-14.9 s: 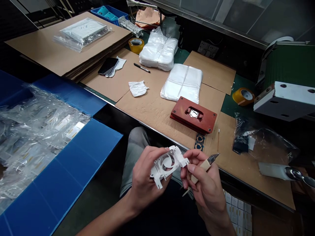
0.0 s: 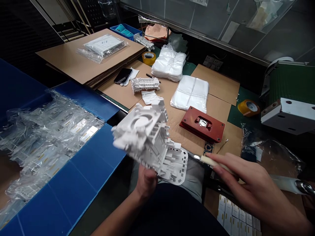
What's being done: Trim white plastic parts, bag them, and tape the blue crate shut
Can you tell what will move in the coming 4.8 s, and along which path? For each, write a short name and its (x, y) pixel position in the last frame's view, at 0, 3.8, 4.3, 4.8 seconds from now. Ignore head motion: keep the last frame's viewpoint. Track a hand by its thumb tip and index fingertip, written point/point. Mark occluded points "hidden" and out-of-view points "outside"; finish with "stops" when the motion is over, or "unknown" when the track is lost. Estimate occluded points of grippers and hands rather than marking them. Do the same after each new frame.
white plastic part with fan opening: (150, 144) (150, 166) (156, 150) (158, 153)
craft knife with cream handle: (211, 162) (208, 169) (209, 154) (208, 164)
left hand: (145, 169)/(163, 145) (180, 180)/(172, 152) (174, 165)/(172, 149) (157, 157)/(165, 136)
right hand: (217, 170)/(205, 157) (220, 176)/(204, 160) (217, 161)/(210, 150) (205, 166)/(201, 155)

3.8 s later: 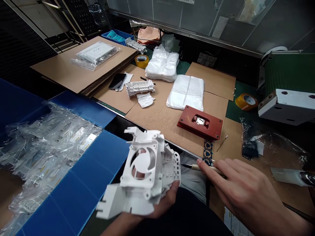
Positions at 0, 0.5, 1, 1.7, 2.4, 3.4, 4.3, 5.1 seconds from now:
white plastic part with fan opening: (145, 172) (150, 154) (152, 158) (141, 155) (137, 149) (174, 185) (180, 194) (182, 192)
craft knife with cream handle: (204, 169) (206, 153) (205, 163) (191, 172) (185, 175) (195, 180) (189, 187) (190, 189)
left hand: (177, 183)/(168, 155) (168, 169)/(167, 152) (150, 163)/(159, 139) (146, 167)/(149, 141) (148, 159)/(143, 136) (168, 152)/(193, 166) (176, 157)/(187, 167) (178, 158)/(195, 171)
right hand: (218, 175)/(200, 161) (214, 160)/(206, 149) (203, 166)/(199, 154) (176, 181)/(180, 161) (170, 189)/(173, 169) (197, 229)/(178, 183) outside/(160, 201) outside/(161, 200)

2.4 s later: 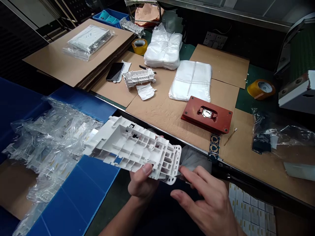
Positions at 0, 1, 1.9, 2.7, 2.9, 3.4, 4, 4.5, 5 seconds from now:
white plastic part with fan opening: (135, 149) (179, 188) (185, 197) (188, 195) (181, 180) (171, 168) (149, 147) (144, 149) (143, 147)
craft knife with cream handle: (191, 178) (204, 187) (196, 195) (198, 197) (194, 182) (211, 152) (204, 170) (202, 170) (202, 171)
left hand: (148, 161)/(143, 134) (171, 151)/(200, 167) (180, 156)/(193, 169) (182, 157)/(202, 172) (169, 149)/(194, 159) (172, 150)/(170, 146) (162, 148)/(143, 131) (162, 152)/(141, 132) (161, 152)/(138, 133)
right hand: (174, 194)/(177, 170) outside/(183, 191) outside/(162, 211) outside/(164, 210) (195, 218)/(179, 177) (205, 151)/(199, 143) (191, 174)/(194, 153) (190, 172)/(194, 151) (189, 170)/(193, 152)

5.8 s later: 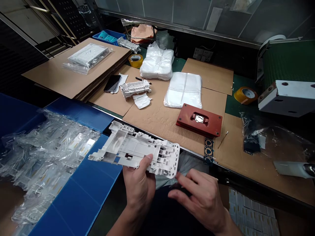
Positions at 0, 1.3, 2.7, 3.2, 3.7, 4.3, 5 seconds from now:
white plastic part with fan opening: (137, 151) (179, 195) (195, 176) (215, 175) (229, 179) (199, 186) (187, 190)
craft knife with cream handle: (185, 186) (231, 135) (262, 192) outside outside (247, 209) (210, 182)
grey metal plate with yellow strips: hidden hidden hidden hidden hidden (219, 187) (187, 176)
left hand: (153, 152)/(132, 137) (158, 164)/(190, 173) (188, 163)/(205, 166) (226, 186)/(202, 141) (241, 174)/(217, 149) (201, 169)/(193, 153) (179, 164)/(187, 159)
right hand: (173, 191)/(174, 172) (202, 171)/(192, 152) (258, 175)/(252, 182) (274, 228)/(273, 227) (263, 227)/(260, 226) (228, 204)/(221, 190) (193, 183)/(195, 167)

